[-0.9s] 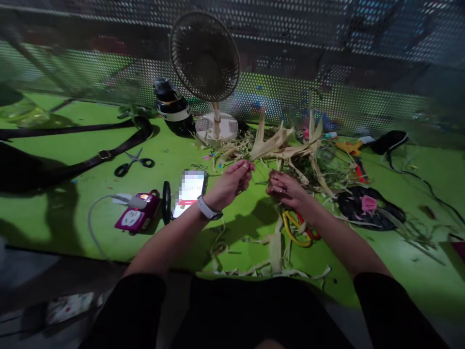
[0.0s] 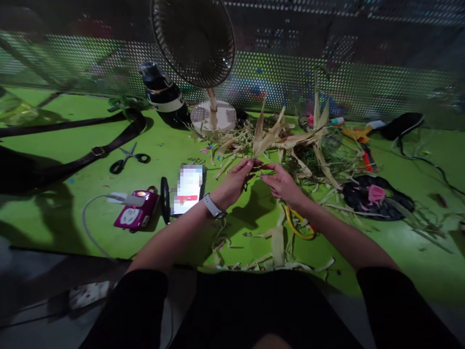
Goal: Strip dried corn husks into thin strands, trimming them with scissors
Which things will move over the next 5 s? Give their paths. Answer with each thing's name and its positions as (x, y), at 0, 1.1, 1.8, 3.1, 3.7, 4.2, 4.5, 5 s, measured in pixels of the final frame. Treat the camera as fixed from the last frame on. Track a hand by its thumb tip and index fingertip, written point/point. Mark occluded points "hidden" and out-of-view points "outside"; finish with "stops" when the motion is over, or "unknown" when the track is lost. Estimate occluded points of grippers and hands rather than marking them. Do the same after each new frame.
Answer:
dried corn husk bunch: (264, 140) (251, 138) (267, 183) (255, 173) (265, 174) (242, 177) (243, 179) (249, 180)
left hand: (257, 162)/(259, 165) (252, 165)/(259, 162) (269, 193)/(270, 190) (247, 195)/(252, 194) (255, 210)/(259, 211) (251, 195)/(251, 201) (252, 198)/(252, 203) (252, 204)/(260, 200)
right hand: (259, 176)/(262, 172) (259, 183)/(257, 183) (274, 176)/(276, 178) (264, 191)/(264, 195) (258, 193)/(261, 194) (259, 191)/(261, 196) (250, 201)/(263, 206) (262, 176)/(255, 179)

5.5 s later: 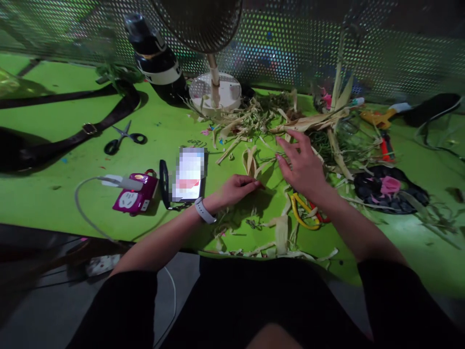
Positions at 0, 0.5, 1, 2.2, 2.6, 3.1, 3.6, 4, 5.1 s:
left hand: (262, 183)/(261, 194) (258, 182)/(254, 182) (255, 185)/(257, 186) (251, 193)/(258, 194) (251, 187)/(259, 183) (251, 189)/(258, 187) (253, 190)/(259, 189) (252, 189)/(259, 189) (252, 182)/(254, 181)
right hand: (280, 156)/(276, 140) (261, 190)/(260, 190) (260, 193)/(258, 193) (263, 185)/(252, 181) (260, 184)/(251, 179) (263, 187)/(253, 179) (269, 179)/(269, 178) (264, 185)/(261, 184) (268, 177)/(268, 179)

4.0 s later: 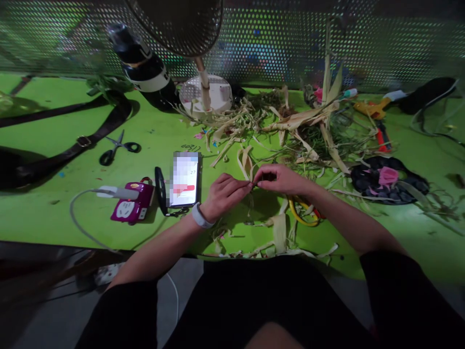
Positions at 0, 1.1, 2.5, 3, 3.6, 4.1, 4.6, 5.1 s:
dried corn husk bunch: (246, 164) (245, 161) (246, 164) (244, 159) (255, 174) (256, 176) (254, 186) (249, 190)
left hand: (247, 190)/(254, 190) (246, 183)/(248, 181) (255, 192)/(247, 200) (251, 187)/(246, 178) (248, 185)/(252, 195) (256, 198)/(259, 205) (248, 204)/(259, 212) (248, 200)/(269, 224)
right hand: (258, 186)/(256, 184) (262, 177)/(264, 179) (257, 171)/(261, 173) (256, 170)/(262, 173) (257, 201)/(258, 200) (253, 195)/(259, 195) (259, 196)/(262, 195) (249, 190)/(255, 194)

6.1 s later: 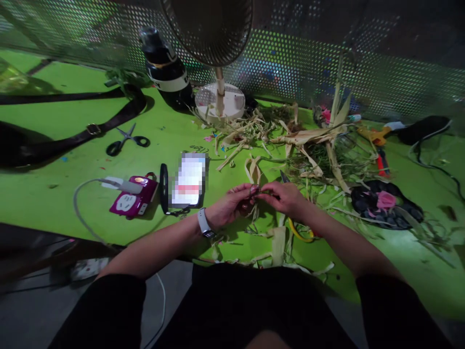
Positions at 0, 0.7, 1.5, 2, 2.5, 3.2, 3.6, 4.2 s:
dried corn husk bunch: (254, 173) (247, 163) (254, 175) (236, 155) (215, 139) (209, 138) (209, 144) (214, 149)
scissors with yellow and red handles: (300, 228) (300, 228) (300, 228) (300, 228) (299, 211) (310, 209) (291, 208) (285, 206)
left hand: (258, 189)/(256, 190) (235, 163)/(234, 163) (255, 180)/(246, 188) (256, 182)/(251, 183) (245, 158)/(237, 158) (243, 158)/(236, 151) (244, 161)/(239, 158) (244, 164)/(241, 165)
right hand: (258, 197)/(258, 190) (292, 156)/(295, 167) (278, 169)/(285, 175) (290, 172)/(292, 177) (305, 222)/(306, 210) (301, 220)/(305, 209) (282, 220)/(286, 208) (277, 215)/(285, 207)

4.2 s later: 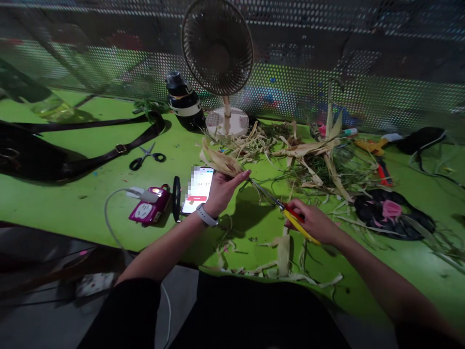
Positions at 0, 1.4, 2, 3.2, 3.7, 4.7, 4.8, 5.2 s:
dried corn husk bunch: (222, 162) (224, 165) (218, 166) (252, 188) (258, 177) (257, 161) (267, 168) (270, 174)
scissors with yellow and red handles: (288, 213) (290, 218) (298, 227) (295, 223) stops
left hand: (248, 174)/(245, 175) (253, 178)/(248, 179) (248, 173)/(244, 172) (257, 189)/(251, 194) (241, 173)/(241, 178) (245, 186)/(244, 174) (246, 193)/(248, 166) (257, 192)/(261, 199)
right hand: (281, 223)/(289, 216) (282, 229)/(290, 226) (294, 236)/(301, 226) (261, 194)/(253, 185) (267, 176)/(263, 171) (272, 177)/(261, 172) (280, 173)/(269, 170) (279, 183)/(266, 183)

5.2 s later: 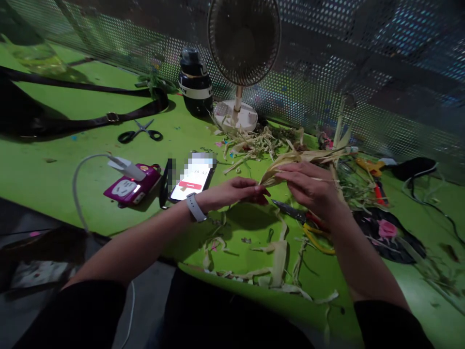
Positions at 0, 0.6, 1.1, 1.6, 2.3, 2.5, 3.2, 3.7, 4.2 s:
dried corn husk bunch: (280, 168) (252, 145) (253, 146) (268, 164) (254, 157) (255, 159) (259, 169) (268, 173) (271, 173)
left hand: (264, 185)/(264, 196) (249, 164)/(244, 177) (251, 168)/(256, 174) (261, 181)/(264, 189) (254, 173)/(257, 174) (256, 174)/(260, 171) (253, 175)/(255, 162) (257, 185)/(261, 169) (264, 186)/(261, 186)
right hand: (288, 180)/(274, 177) (252, 207)/(246, 206) (271, 189)/(266, 186) (273, 177)/(280, 193) (263, 198)/(259, 199) (263, 195)/(258, 199) (261, 184)/(266, 195) (276, 177)/(280, 185) (273, 184)/(280, 193)

